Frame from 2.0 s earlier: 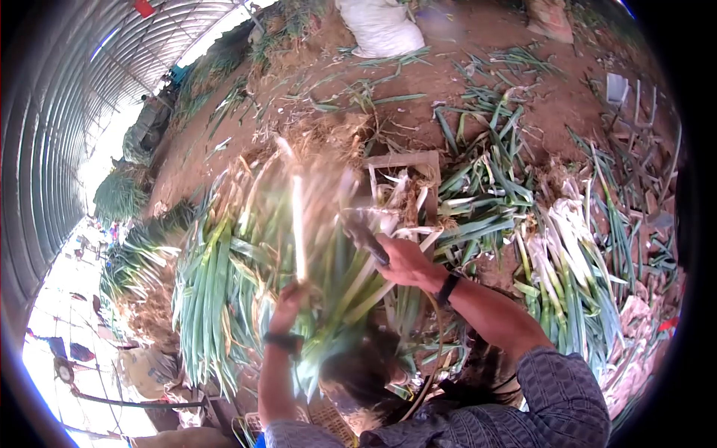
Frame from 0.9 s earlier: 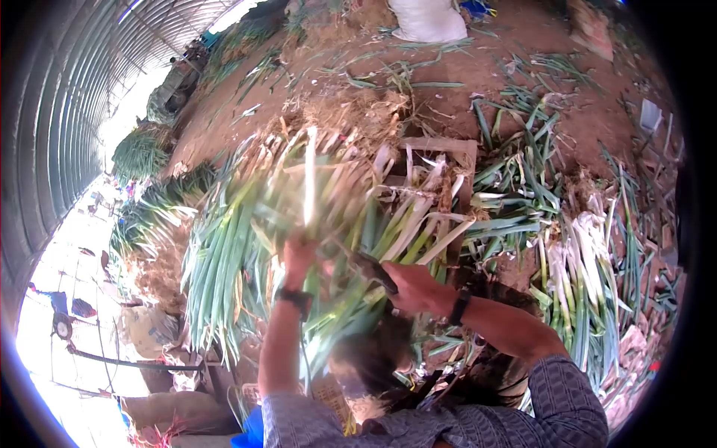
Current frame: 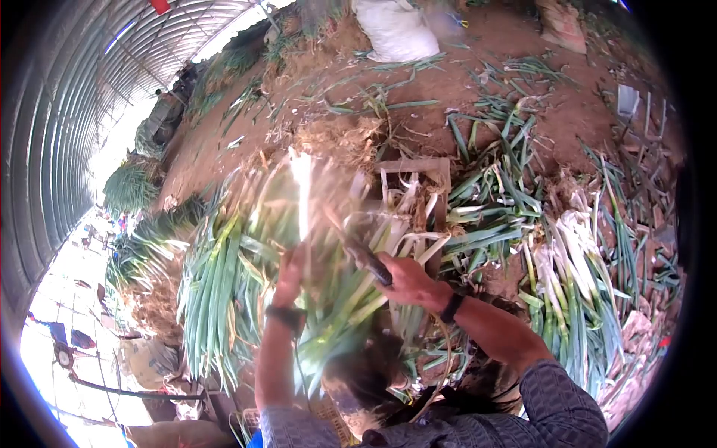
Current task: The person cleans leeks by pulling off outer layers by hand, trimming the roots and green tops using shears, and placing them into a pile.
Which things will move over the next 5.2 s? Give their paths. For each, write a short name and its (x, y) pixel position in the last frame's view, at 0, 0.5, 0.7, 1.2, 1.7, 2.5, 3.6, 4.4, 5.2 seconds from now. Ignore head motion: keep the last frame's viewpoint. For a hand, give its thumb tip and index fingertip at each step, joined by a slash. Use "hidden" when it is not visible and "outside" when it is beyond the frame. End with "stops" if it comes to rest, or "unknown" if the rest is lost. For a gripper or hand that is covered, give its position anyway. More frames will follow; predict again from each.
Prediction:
air blow gun with hose: (365, 258) (372, 242) (372, 248) (375, 248) (376, 248) (372, 249) (390, 245) (363, 260) (376, 226)
long white-stemmed leek: (304, 235) (308, 235) (306, 240) (309, 252) (313, 254) (329, 267) (351, 275) hidden hidden
left hand: (303, 246)/(312, 252) (308, 248)/(303, 247) (306, 252)/(300, 253) (309, 263)/(309, 269) (312, 267)/(310, 272) (328, 280)/(319, 283) (353, 281)/(343, 282) (301, 249)/(292, 239) (319, 279)/(315, 283)
right hand: (378, 280)/(378, 262) (380, 270)/(385, 252) (380, 272)/(384, 254) (381, 271)/(383, 253) (385, 273)/(388, 257) (388, 278)/(392, 262) (393, 273)/(397, 257) (364, 267)/(366, 258) (378, 246)/(387, 238)

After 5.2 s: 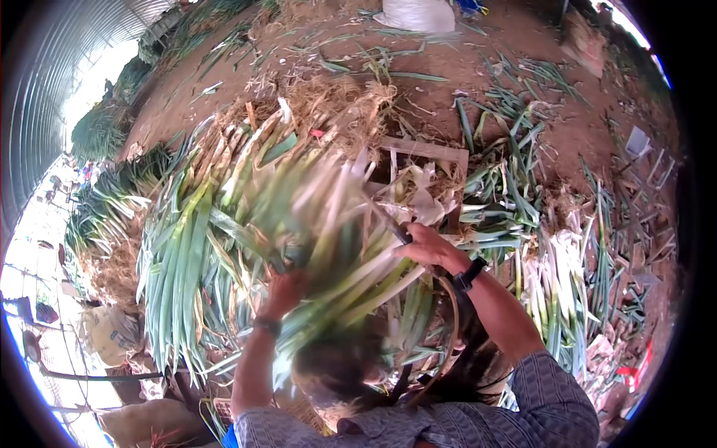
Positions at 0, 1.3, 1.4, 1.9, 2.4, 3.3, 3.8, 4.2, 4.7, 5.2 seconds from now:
air blow gun with hose: (392, 225) (361, 314) (366, 306) (372, 305) (373, 298) (348, 268) (353, 263) (397, 209) (361, 281) (364, 269)
slender leek: hidden (313, 251) (314, 251) (316, 250) (278, 222) (279, 218) (297, 231) (308, 244) stops
left hand: (309, 275)/(302, 278) (301, 263)/(300, 261) (301, 261)/(298, 265) (305, 269)/(304, 261) (280, 252)/(267, 248) (278, 235)/(282, 230) (288, 243)/(295, 244) (300, 255)/(303, 258) (293, 264)/(296, 257) (306, 262)/(301, 254)
right hand: (394, 252)/(401, 241) (383, 333)/(374, 307) (385, 334)/(377, 308) (386, 326)/(383, 302) (383, 333)/(379, 302) (370, 292)/(367, 275) (373, 284)/(369, 265) (391, 245)/(396, 231) (385, 303)/(382, 286) (382, 301)/(381, 279)

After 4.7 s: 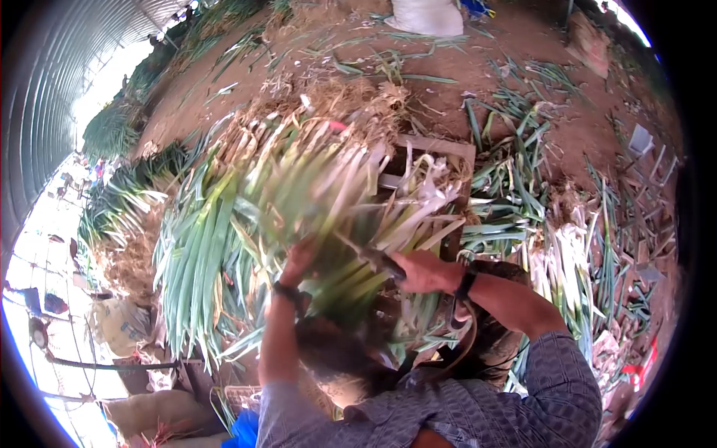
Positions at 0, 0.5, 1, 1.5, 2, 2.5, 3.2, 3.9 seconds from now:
air blow gun with hose: (378, 259) (381, 248) (425, 203) (482, 152) (384, 213) (390, 207) (364, 241) (372, 239)
slender leek: (323, 230) (325, 227) (351, 245) hidden hidden hidden hidden hidden
left hand: (313, 248)/(315, 242) (325, 246)/(321, 239) (352, 263)/(348, 259) (354, 262)/(349, 262) (313, 226)/(311, 219) (303, 200)/(296, 192) (307, 214)/(303, 201) (321, 208)/(322, 204)
right hand: (400, 280)/(397, 264) (398, 277)/(396, 258) (429, 229)/(433, 219) (463, 154)/(465, 165) (383, 233)/(390, 231) (389, 230)/(395, 225) (375, 256)/(378, 241) (384, 258)/(386, 242)

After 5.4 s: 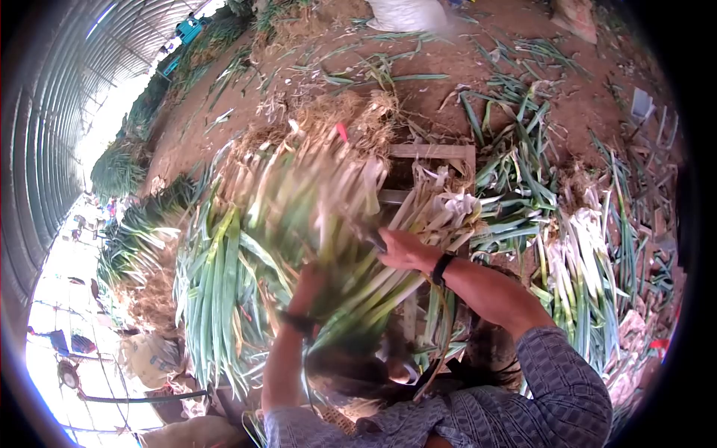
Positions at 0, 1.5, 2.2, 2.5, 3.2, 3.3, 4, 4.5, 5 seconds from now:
air blow gun with hose: (372, 237) (377, 251) (375, 249) (368, 257) (408, 202) (396, 234) (395, 206) (398, 238) (399, 215)
leek with green leaves: (325, 253) (317, 262) (318, 253) (317, 280) (361, 258) (374, 276) hidden hidden hidden
leek with green leaves: hidden hidden hidden hidden hidden hidden (301, 220) (353, 247) (360, 242)
left hand: (327, 272)/(329, 266) (321, 281)/(316, 280) (316, 249)/(320, 253) (305, 275)/(317, 283) (352, 278)/(351, 278) (366, 284)/(365, 284) (306, 239)/(304, 231) (355, 268)/(355, 262) (354, 262)/(353, 255)
right hand: (380, 256)/(384, 241) (389, 270)/(394, 258) (394, 266)/(396, 253) (390, 271)/(387, 259) (402, 229)/(407, 232) (397, 241)/(404, 243) (393, 234)/(398, 237) (404, 248)/(408, 249) (400, 241)/(406, 241)

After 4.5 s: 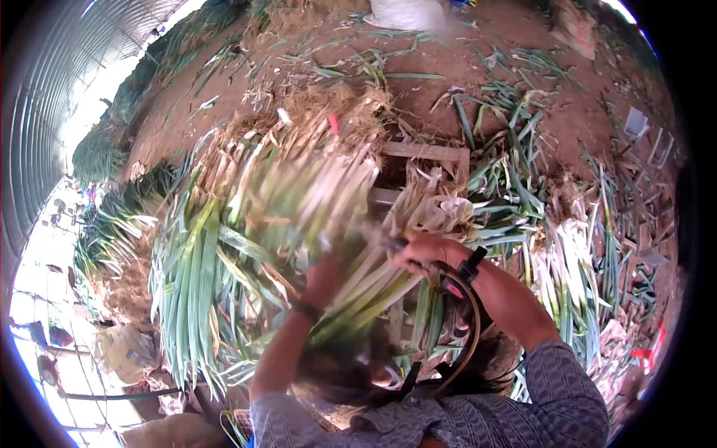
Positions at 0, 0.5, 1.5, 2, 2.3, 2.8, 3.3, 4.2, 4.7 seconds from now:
air blow gun with hose: (390, 241) (391, 217) (407, 242) (404, 234) (393, 237) (390, 231) (425, 218) (405, 248) (393, 237)
leek with green leaves: hidden hidden (340, 225) (363, 235) (387, 214) (387, 214) hidden hidden hidden
leek with pale stalk: hidden hidden hidden hidden hidden (336, 216) (343, 219) (342, 240) (366, 245)
left hand: (341, 269)/(340, 263) (340, 263)/(339, 255) (345, 242)/(339, 246) (360, 256)/(357, 252) (353, 252)/(348, 242) (343, 232)/(339, 216) (346, 228)/(346, 223) (334, 241)/(338, 231) (348, 257)/(353, 246)
right hand: (396, 252)/(400, 253) (390, 244)/(397, 244) (415, 262)/(423, 262) (409, 255)/(414, 254) (400, 253)/(406, 253) (399, 250)/(406, 250) (421, 247)/(428, 240) (412, 277)/(421, 268) (401, 266)/(408, 261)

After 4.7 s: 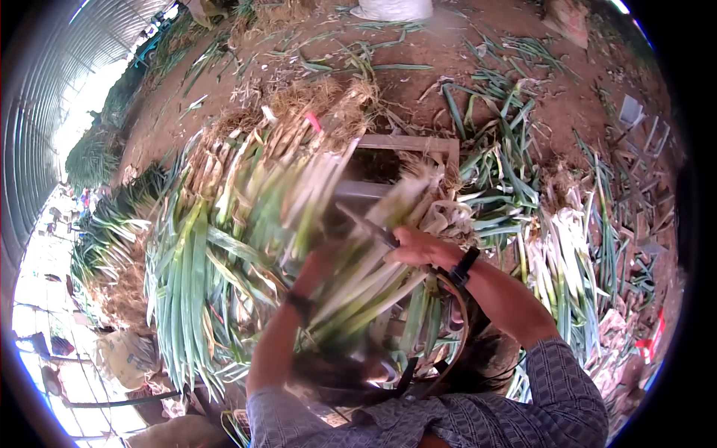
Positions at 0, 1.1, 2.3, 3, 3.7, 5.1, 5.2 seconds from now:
air blow gun with hose: (380, 233) (378, 258) (388, 230) (363, 258) (338, 279) (348, 224) (347, 222)
leek with dry outer skin: hidden hidden (281, 204) (246, 221) (265, 246) (289, 241) (290, 238)
left hand: (336, 253)/(342, 242) (259, 242)/(246, 225) (298, 222)/(284, 217) (252, 236)/(243, 233) (267, 265)/(272, 264) (285, 255)/(286, 255) (287, 255)/(287, 256)
right hand: (389, 262)/(397, 256) (382, 270)/(387, 262) (392, 257)/(394, 246) (372, 285)/(375, 269) (357, 297)/(358, 283) (355, 247)/(360, 233) (357, 247)/(362, 233)

